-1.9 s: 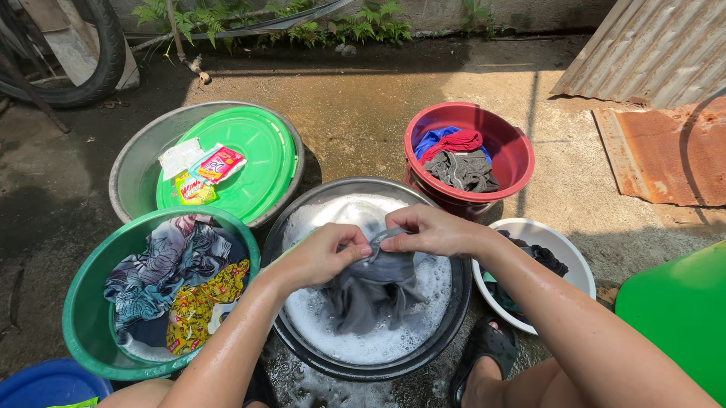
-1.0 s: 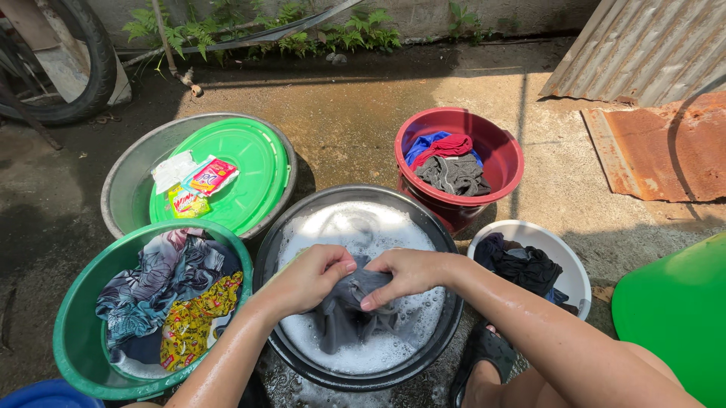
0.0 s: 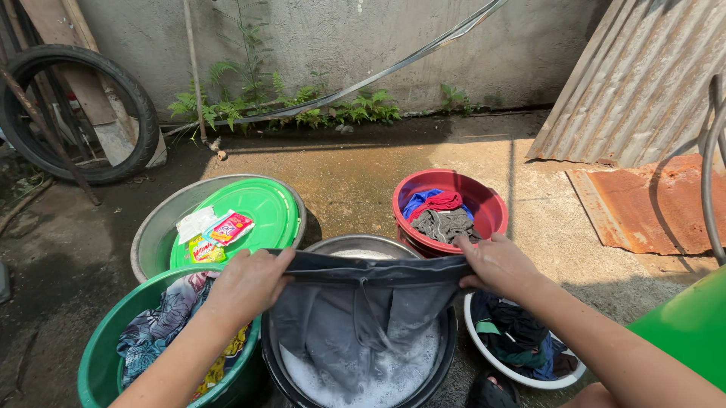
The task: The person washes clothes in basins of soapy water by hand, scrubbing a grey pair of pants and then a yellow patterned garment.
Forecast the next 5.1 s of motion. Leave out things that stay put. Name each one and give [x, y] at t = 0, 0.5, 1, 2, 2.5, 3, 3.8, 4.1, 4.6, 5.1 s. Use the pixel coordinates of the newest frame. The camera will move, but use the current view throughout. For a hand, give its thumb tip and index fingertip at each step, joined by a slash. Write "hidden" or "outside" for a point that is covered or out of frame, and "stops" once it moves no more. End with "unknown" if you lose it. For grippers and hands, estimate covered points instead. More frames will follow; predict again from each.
grey pants: [361, 312] [364, 229] [372, 189] [361, 299] [353, 306] [362, 322] [371, 299] [354, 228] [349, 309] [334, 298]
left hand: [292, 288]/[287, 264] [291, 180]/[269, 172] unknown
right hand: [465, 290]/[461, 252] [467, 161]/[454, 155] [490, 124]/[481, 130] [366, 303]/[365, 266] [362, 277]/[357, 270] [389, 268]/[383, 283] [372, 305]/[377, 272] [384, 316]/[380, 308] [389, 373]/[399, 338] [322, 324]/[335, 332]

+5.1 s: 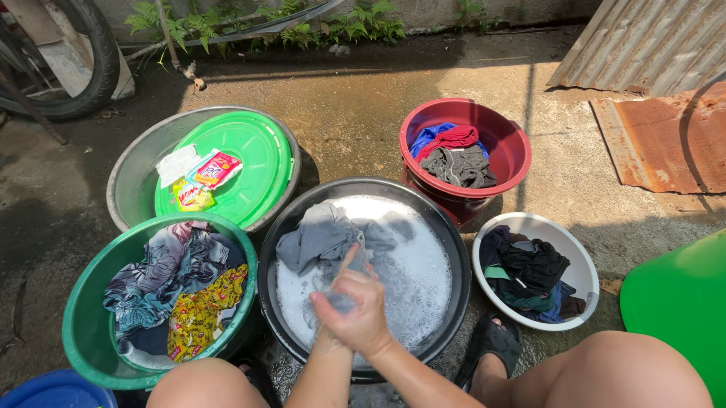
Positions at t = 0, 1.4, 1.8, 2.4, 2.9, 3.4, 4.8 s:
grey pants: [338, 255] [344, 275] [347, 268] [371, 268] [362, 273] [358, 282] [339, 166]
left hand: [345, 259]/[369, 254] [360, 283]/[377, 285] [348, 288]/[366, 301] [360, 267]/[373, 267] [336, 283]/[352, 293] [356, 276]/[368, 276] [292, 14]/[330, 24]
right hand: [327, 289]/[342, 296] [371, 288]/[380, 288] [370, 343]/[380, 307] [358, 282]/[362, 283] [358, 350]/[370, 325] [361, 272]/[369, 283] [401, 297]/[410, 265]

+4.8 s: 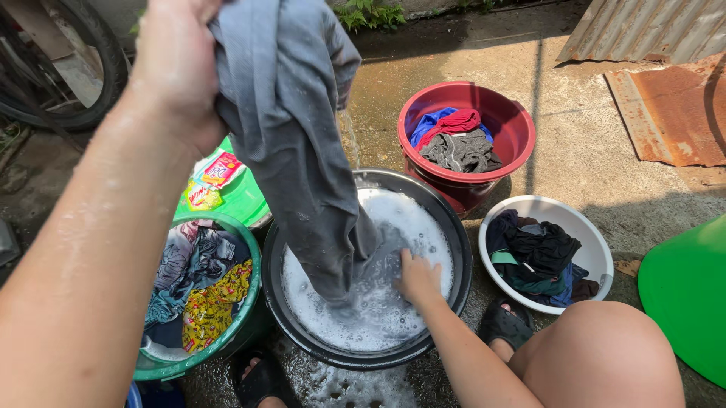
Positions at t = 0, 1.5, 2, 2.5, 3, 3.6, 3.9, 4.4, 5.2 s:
grey pants: [304, 159] [328, 262] [347, 268] [330, 266] [354, 268] [343, 281] [346, 268] [364, 289] [353, 302]
left hand: [235, 7]/[281, 15] [367, 238]/[383, 237] [378, 271]/[384, 275] [342, 257]/[365, 255] [382, 271]/[391, 277] [337, 254]/[350, 269] [359, 253]/[378, 263] [354, 291]/[327, 265] [342, 267]/[339, 234]
right hand: [395, 285]/[404, 253] [363, 221]/[366, 230] [392, 271]/[403, 249] [316, 322]/[325, 307] [398, 259]/[404, 260] [296, 336]/[307, 323] [347, 268]/[353, 276] [383, 269]/[398, 245] [336, 262]/[334, 247]

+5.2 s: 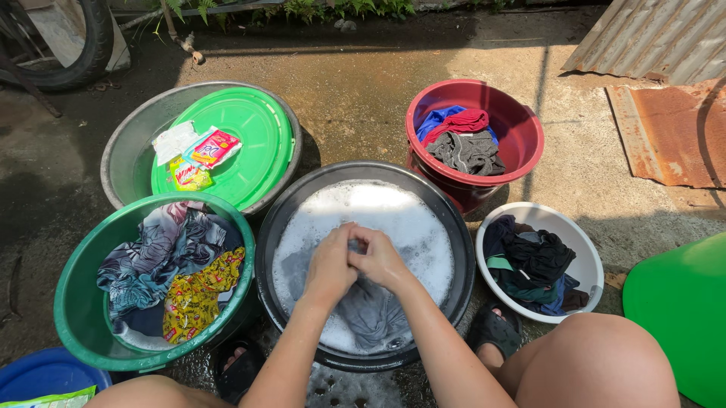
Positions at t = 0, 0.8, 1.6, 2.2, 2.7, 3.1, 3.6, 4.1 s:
grey pants: [361, 297] [347, 255] [363, 253] [365, 142] [309, 173] [374, 188] [359, 236] [365, 244]
left hand: [353, 260]/[352, 226] [292, 190]/[281, 188] [368, 222]/[354, 187] [380, 60]/[372, 49] unknown
right hand: [346, 255]/[344, 239] [410, 209]/[416, 201] [367, 204]/[369, 198] [326, 222]/[341, 190] [398, 213]/[391, 211] [407, 19]/[403, 22] [407, 191]/[407, 171] [385, 329]/[366, 312]

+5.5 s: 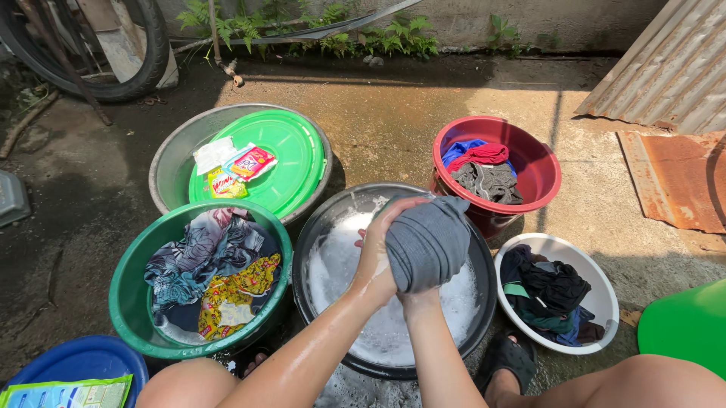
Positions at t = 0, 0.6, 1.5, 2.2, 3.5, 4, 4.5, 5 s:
grey pants: [427, 241] [386, 217] [396, 193] [403, 235] [430, 193] [375, 273] [400, 243] [401, 215]
left hand: [420, 233]/[420, 201] [348, 221]/[348, 205] [331, 169]/[371, 174] [399, 209]/[418, 221] [378, 170]/[382, 185] [357, 156]/[409, 188] [426, 222]/[427, 218] [405, 185]/[408, 186]
right hand: [419, 230]/[394, 213] [436, 184]/[413, 179] [450, 150]/[418, 149] [417, 198]/[410, 191] [466, 145]/[455, 147] [392, 205]/[386, 198] [432, 161]/[428, 163] [459, 146]/[415, 163]

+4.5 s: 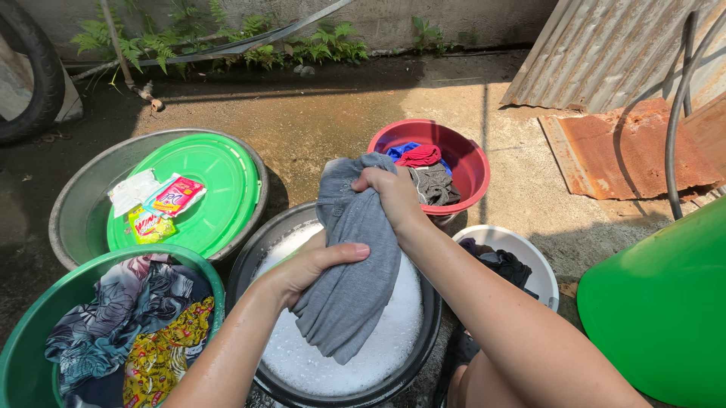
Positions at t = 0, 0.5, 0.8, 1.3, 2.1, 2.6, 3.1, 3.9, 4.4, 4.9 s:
grey pants: [352, 261] [348, 232] [332, 245] [353, 241] [425, 176] stops
yellow patterned garment: [165, 356] [165, 356] [165, 356] [165, 356] [165, 356] [165, 356] [170, 339] outside [42, 306] outside
left hand: [360, 248]/[367, 239] [333, 212]/[341, 209] [311, 206]/[338, 211] [352, 220]/[360, 220] [320, 217]/[318, 221] [193, 271]/[175, 266] [168, 374]/[150, 368] outside/[18, 280] outside/[32, 253] outside/[20, 260]
right hand: [363, 180]/[360, 182] [388, 162]/[349, 181] [345, 236]/[323, 239] [368, 231]/[345, 235] [441, 176]/[446, 185] [344, 232]/[339, 232] [322, 297]/[321, 285] [115, 234]/[113, 235] [148, 250]/[136, 279] outside/[11, 293]

